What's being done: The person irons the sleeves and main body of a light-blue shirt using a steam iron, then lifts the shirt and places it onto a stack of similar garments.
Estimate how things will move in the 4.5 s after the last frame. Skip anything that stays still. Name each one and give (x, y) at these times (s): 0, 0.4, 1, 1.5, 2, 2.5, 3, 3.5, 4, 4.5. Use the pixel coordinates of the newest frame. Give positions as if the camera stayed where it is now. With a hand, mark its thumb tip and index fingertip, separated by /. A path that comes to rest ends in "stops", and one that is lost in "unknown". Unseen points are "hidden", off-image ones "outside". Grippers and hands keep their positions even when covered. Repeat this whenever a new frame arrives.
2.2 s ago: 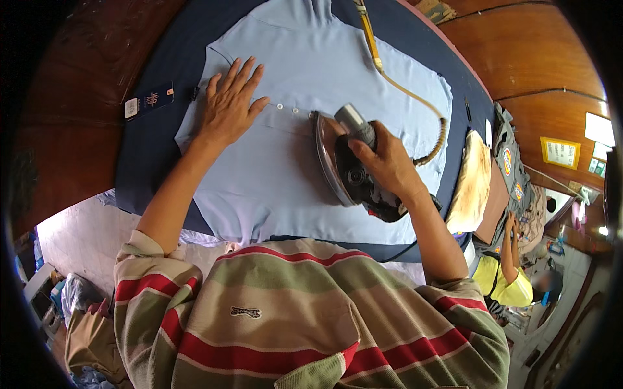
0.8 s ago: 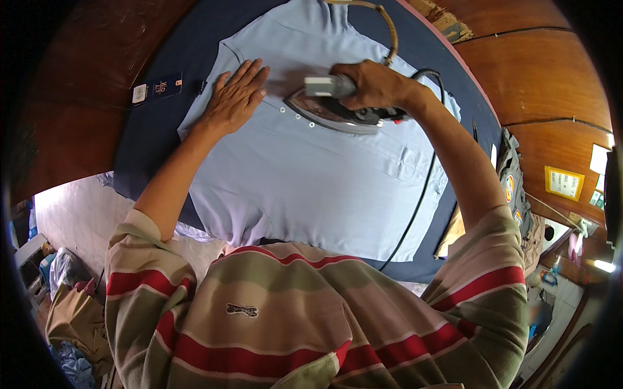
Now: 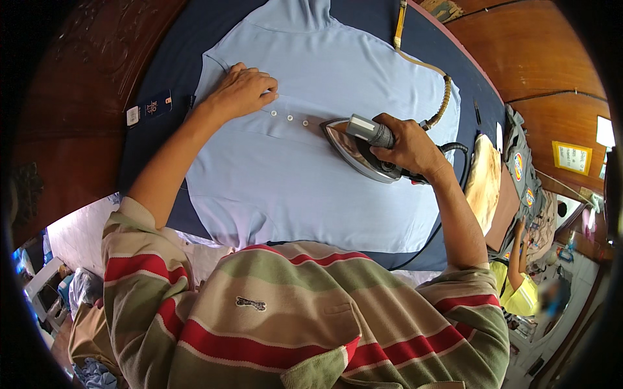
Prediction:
steam iron with gray handle: (368, 152) (356, 128) (343, 110) (325, 103) (370, 120) (454, 188) (468, 193) (435, 170) (441, 162) (485, 190)
left hand: (272, 94)/(267, 93) (271, 95)/(269, 92) (273, 97)/(268, 93) (246, 96)/(248, 88) (245, 88)/(251, 85) (231, 98)/(220, 95) (243, 94)/(239, 73) (234, 92)/(227, 70) (231, 89)/(224, 66) (254, 109)/(247, 85)
right hand: (376, 151)/(375, 129) (363, 122)/(360, 98) (344, 106)/(336, 82) (324, 96)/(318, 77) (375, 114)/(371, 94) (468, 177)/(472, 165) (474, 180)/(479, 169) (434, 150)/(439, 144) (445, 134)/(447, 127) (499, 174)/(503, 169)

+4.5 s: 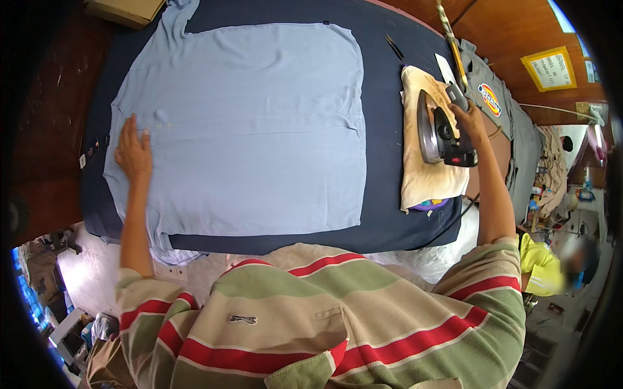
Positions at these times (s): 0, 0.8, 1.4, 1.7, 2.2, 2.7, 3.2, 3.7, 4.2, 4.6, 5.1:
light-blue buttoned shirt: (238, 126) (232, 126) (241, 129) (252, 137) (255, 136) (256, 124) (252, 118) (255, 111) (255, 111) (257, 115) (261, 113)
left hand: (151, 130)/(140, 114) (300, 128)/(299, 101) (223, 63)/(222, 49) (204, 42)/(201, 37) (204, 29)/(209, 22) (352, 85)/(361, 87) (346, 89)/(352, 89) (345, 87)/(349, 87) (347, 74)/(353, 72) (338, 42)/(338, 30) (359, 74)/(369, 69)
right hand: (451, 105)/(460, 100) (352, 133)/(350, 127) (364, 63)/(365, 58) (349, 37)/(353, 36) (362, 41)/(369, 42) (363, 114)/(369, 113) (351, 118)/(356, 107) (350, 99)/(353, 94) (357, 107)/(360, 101) (350, 115)/(354, 113) (353, 116)/(353, 111)

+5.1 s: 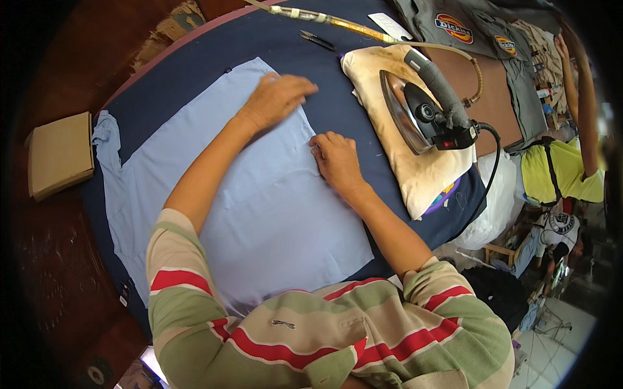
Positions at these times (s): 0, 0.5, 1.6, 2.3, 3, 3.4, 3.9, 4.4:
steam iron with gray handle: (423, 111) (423, 111) (417, 111) (324, 158) (319, 155) (295, 182) (293, 185) (282, 192)
light-blue buttoned shirt: (234, 190) (233, 191) (224, 215) (224, 215) (224, 215) (224, 215) (222, 209) (225, 205)
left hand: (297, 98)/(305, 87) (301, 115)/(304, 109) (249, 217)/(239, 203) (160, 262)/(149, 260) (252, 213)/(256, 208) (189, 240)/(179, 237) (151, 267)/(145, 269) (137, 251)/(138, 259)
right hand: (316, 149)/(313, 145) (307, 156)/(306, 142) (410, 85)/(413, 63) (317, 144)/(306, 125) (312, 140)/(300, 120) (297, 163)/(284, 139) (285, 170)/(277, 147) (267, 188)/(282, 160)

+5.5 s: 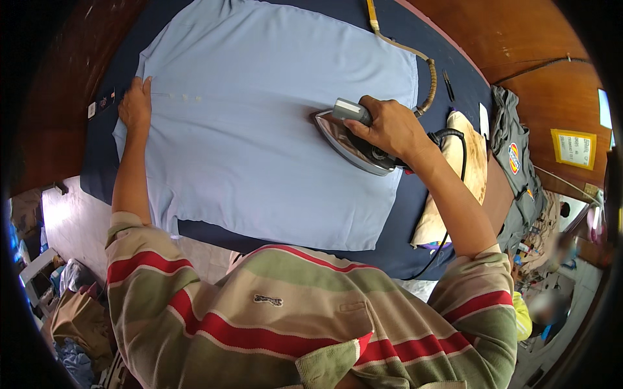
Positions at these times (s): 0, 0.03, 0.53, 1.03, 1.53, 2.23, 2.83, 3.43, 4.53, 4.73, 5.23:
steam iron with gray handle: (358, 140) (357, 139) (348, 120) (383, 153) (347, 200) (376, 214) (313, 185) (263, 198) (215, 177) (319, 186) (425, 207)
light-blue buttoned shirt: (268, 115) (268, 114) (271, 117) (270, 119) (259, 115) (259, 115) (259, 115) (248, 123) (256, 122) (256, 122) (281, 112)
left hand: (149, 77)/(139, 87) (149, 77)/(139, 86) (146, 78)/(137, 87) (144, 77)/(135, 80) (170, 172)/(161, 159) (328, 254)/(336, 241) (175, 213)/(173, 199) (156, 219)/(156, 203) (131, 150)/(125, 142) (159, 107)/(158, 95) (382, 142)/(390, 144)
right hand: (347, 122)/(362, 112) (347, 121)/(361, 112) (328, 106)/(346, 98) (371, 145)/(383, 130) (337, 200)/(341, 173) (372, 191)/(386, 174) (290, 174)/(296, 144) (243, 197)/(238, 167) (187, 171)/(205, 141) (309, 160)/(331, 139) (441, 180)/(449, 183)

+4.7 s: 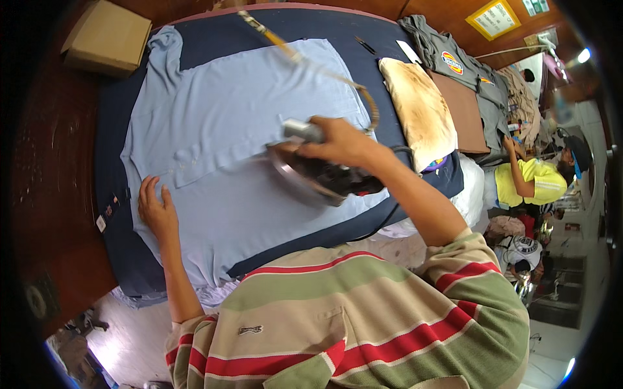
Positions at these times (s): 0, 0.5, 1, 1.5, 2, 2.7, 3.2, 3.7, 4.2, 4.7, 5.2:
steam iron with gray handle: (321, 167) (406, 141) (397, 131) (363, 89) (367, 90) (408, 93) (420, 108) (425, 109) (387, 102) (351, 81) (358, 105)
light-blue buttoned shirt: (248, 151) (259, 141) (276, 132) (267, 142) (262, 143) (252, 150) (246, 146) (251, 155) stops
left hand: (163, 188)/(156, 179) (345, 117)/(352, 114) (336, 116)/(341, 113) (325, 121)/(329, 116) (342, 117)/(346, 109) (346, 107)/(350, 105) (350, 102)/(354, 100) (341, 140)/(338, 118) (304, 50)/(300, 41) (303, 40)/(298, 33) (185, 161)/(177, 150)
right hand: (303, 151)/(309, 132) (403, 114)/(412, 113) (392, 105)/(398, 102) (349, 58)/(359, 59) (356, 60)/(366, 59) (407, 67)/(409, 59) (419, 83)/(421, 78) (421, 82)/(425, 79) (379, 73)/(386, 72) (340, 62)/(349, 47) (347, 94)/(348, 82)

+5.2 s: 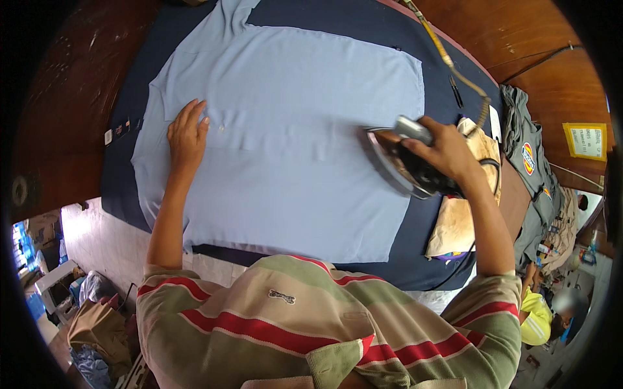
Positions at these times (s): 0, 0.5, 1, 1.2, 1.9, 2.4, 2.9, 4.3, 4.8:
steam iron with gray handle: (411, 159) (384, 173) (482, 187) (485, 187) hidden hidden hidden hidden hidden
light-blue buttoned shirt: (282, 141) (282, 141) (282, 141) (282, 141) (262, 130) (115, 281) (85, 342) (61, 319) (75, 361)
left hand: (208, 118)/(206, 102) (198, 120)/(191, 100) (225, 245)/(226, 235) (239, 237)/(252, 228) (226, 240)/(234, 231) (131, 377)/(122, 370) outside (74, 363)/(73, 362) unknown
right hand: (405, 141)/(415, 127) (376, 164)/(383, 143) (495, 167)/(504, 158) (497, 162)/(511, 153) (296, 35)/(304, 29) unknown

